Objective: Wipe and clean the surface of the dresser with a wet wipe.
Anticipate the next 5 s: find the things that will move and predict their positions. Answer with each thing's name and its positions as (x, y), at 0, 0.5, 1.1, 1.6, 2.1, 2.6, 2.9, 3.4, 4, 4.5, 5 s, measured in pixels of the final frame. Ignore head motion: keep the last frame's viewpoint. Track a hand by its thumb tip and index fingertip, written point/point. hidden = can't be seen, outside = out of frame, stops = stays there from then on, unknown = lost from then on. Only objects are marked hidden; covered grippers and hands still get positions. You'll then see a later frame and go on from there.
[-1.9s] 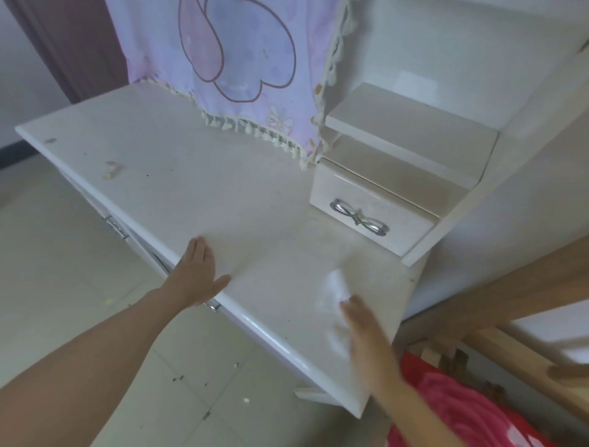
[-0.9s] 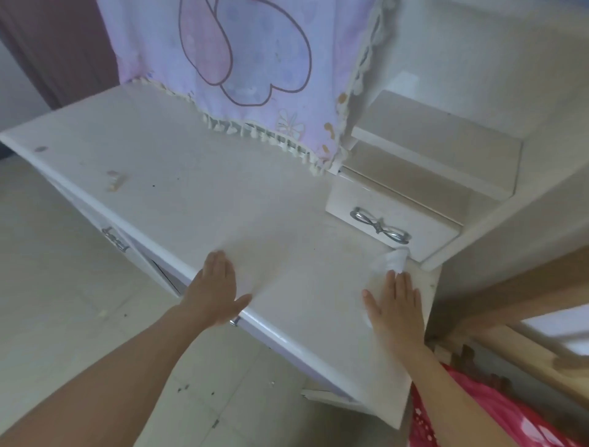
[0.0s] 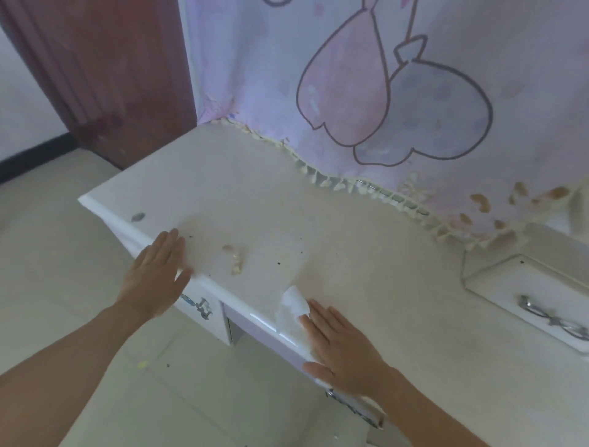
white wet wipe: (293, 308) (286, 232) (334, 311) (264, 271) (233, 204) (116, 246) (217, 167) (186, 130) (268, 215) (430, 291) hidden
left hand: (187, 264)/(179, 233) (179, 274)/(180, 243) (186, 267)/(184, 231) (181, 271)/(173, 234) (80, 231)/(56, 196) (112, 182)/(106, 166) (112, 167)/(109, 155) (113, 166)/(119, 160) (158, 196)/(155, 189) (230, 203)/(217, 213) (230, 170)/(214, 175)
right hand: (302, 341)/(312, 317) (284, 261)/(291, 249) (359, 319)/(352, 304) (255, 305)/(278, 294) (211, 229)/(242, 207) (146, 290)/(139, 261) (210, 184)/(230, 182) (172, 153)/(192, 137) (235, 242)/(273, 228) (394, 302)/(430, 300) (304, 186)/(322, 181)

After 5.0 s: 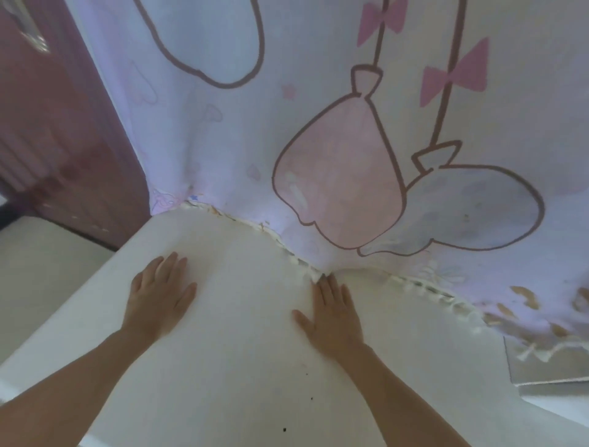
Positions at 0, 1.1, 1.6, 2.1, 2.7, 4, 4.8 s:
white wet wipe: hidden (249, 305) outside outside (287, 409) hidden hidden
left hand: (198, 283)/(178, 282) (172, 330)/(160, 303) (413, 441)/(375, 418) outside/(358, 446) outside unknown
right hand: (300, 310)/(316, 269) (243, 356)/(261, 310) outside outside outside unknown

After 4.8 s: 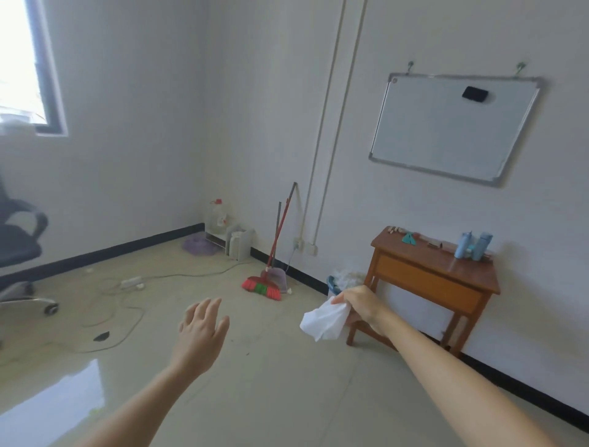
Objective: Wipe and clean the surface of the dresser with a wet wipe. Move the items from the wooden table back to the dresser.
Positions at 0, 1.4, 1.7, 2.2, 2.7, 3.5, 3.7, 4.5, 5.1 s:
white wet wipe: (325, 320) (326, 260) (350, 258) (353, 253) (357, 249) (353, 262) stops
left hand: (224, 316)/(218, 294) (262, 219)/(265, 214) (297, 211)/(298, 205) (312, 212)/(311, 208) (324, 204)/(324, 203) (341, 217)/(339, 216) (346, 217)/(344, 216) (357, 203)/(360, 202) (373, 214)/(374, 214)
right hand: (337, 299)/(329, 305) (313, 229)/(309, 232) (343, 228)/(335, 229) (349, 225)/(348, 224) (354, 220)/(352, 220) (363, 225)/(364, 228) (366, 223)/(367, 225) (383, 207)/(386, 208) (402, 225)/(404, 225)

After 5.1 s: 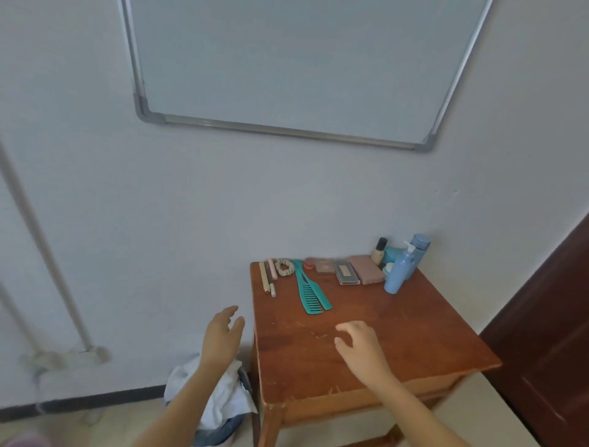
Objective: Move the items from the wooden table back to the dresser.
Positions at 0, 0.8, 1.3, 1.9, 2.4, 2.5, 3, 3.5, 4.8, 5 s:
gold and brown makeup pencils: (266, 277) (266, 277) (266, 277) (264, 276) (262, 291) (262, 291) (262, 302) (259, 296) outside outside
pink cosmetic tube: (272, 269) (272, 269) (272, 269) (271, 267) (275, 292) (276, 294) (278, 296) (278, 297) hidden hidden
beige scrunchie: (284, 267) (284, 267) (284, 267) (281, 265) (285, 287) (286, 289) (288, 291) (287, 292) hidden hidden
left hand: (239, 316)/(237, 304) (243, 278)/(236, 271) (278, 277)/(263, 269) (268, 293)/(264, 286) (268, 311)/(261, 299) (267, 314)/(262, 301) (258, 311)/(252, 300) (257, 309)/(260, 310) outside outside
right hand: (336, 332)/(333, 320) (309, 298)/(307, 290) (299, 273)/(296, 267) (275, 271)/(270, 258) (284, 313)/(275, 291) (285, 316)/(276, 294) stops

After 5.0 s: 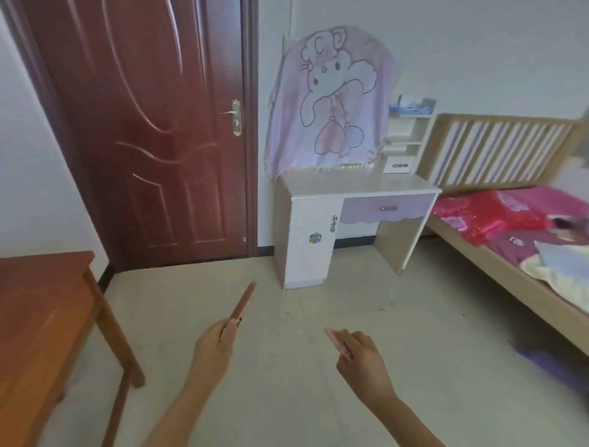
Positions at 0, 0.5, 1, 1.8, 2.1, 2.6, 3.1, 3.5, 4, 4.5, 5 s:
gold and brown makeup pencils: (239, 309) (308, 238) (336, 211) (317, 180) (303, 175) (301, 173) (303, 169) (298, 171) (292, 170) stops
pink cosmetic tube: (336, 341) (380, 266) (387, 230) (353, 189) (338, 176) (330, 177) (325, 171) (324, 170) (311, 170) (295, 168) (296, 170)
left hand: (235, 319)/(238, 334) (300, 247)/(302, 257) (330, 216)/(330, 222) (314, 186)/(315, 188) (301, 178)/(300, 182) (299, 176)/(299, 181) (304, 173)/(301, 176) (297, 174)/(293, 174) (296, 183)/(291, 178) (296, 181)/(289, 178) (289, 171)/(288, 176)
right hand: (347, 361)/(324, 332) (389, 276)/(374, 255) (394, 244)/(384, 231) (358, 193)/(348, 189) (342, 180)/(335, 178) (334, 180)/(327, 178) (327, 174)/(320, 171) (326, 174)/(320, 171) (313, 174)/(309, 173) (297, 171)/(295, 170) (302, 172)/(297, 168)

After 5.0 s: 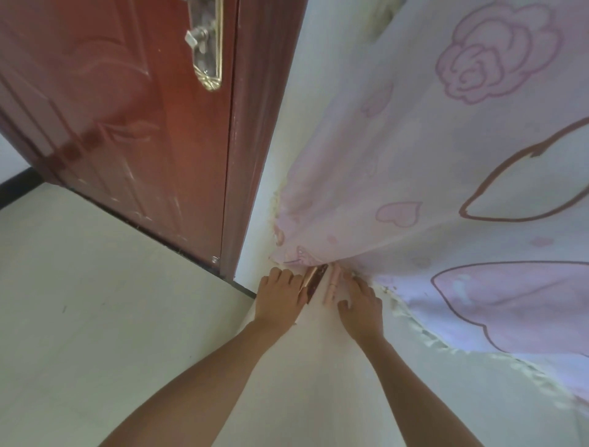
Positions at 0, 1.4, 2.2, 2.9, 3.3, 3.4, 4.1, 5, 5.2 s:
gold and brown makeup pencils: (312, 281) (305, 296) hidden hidden hidden hidden hidden hidden hidden
left hand: (301, 285)/(294, 291) (288, 293)/(277, 288) unknown
right hand: (346, 301)/(346, 270) (341, 342)/(353, 319) outside unknown

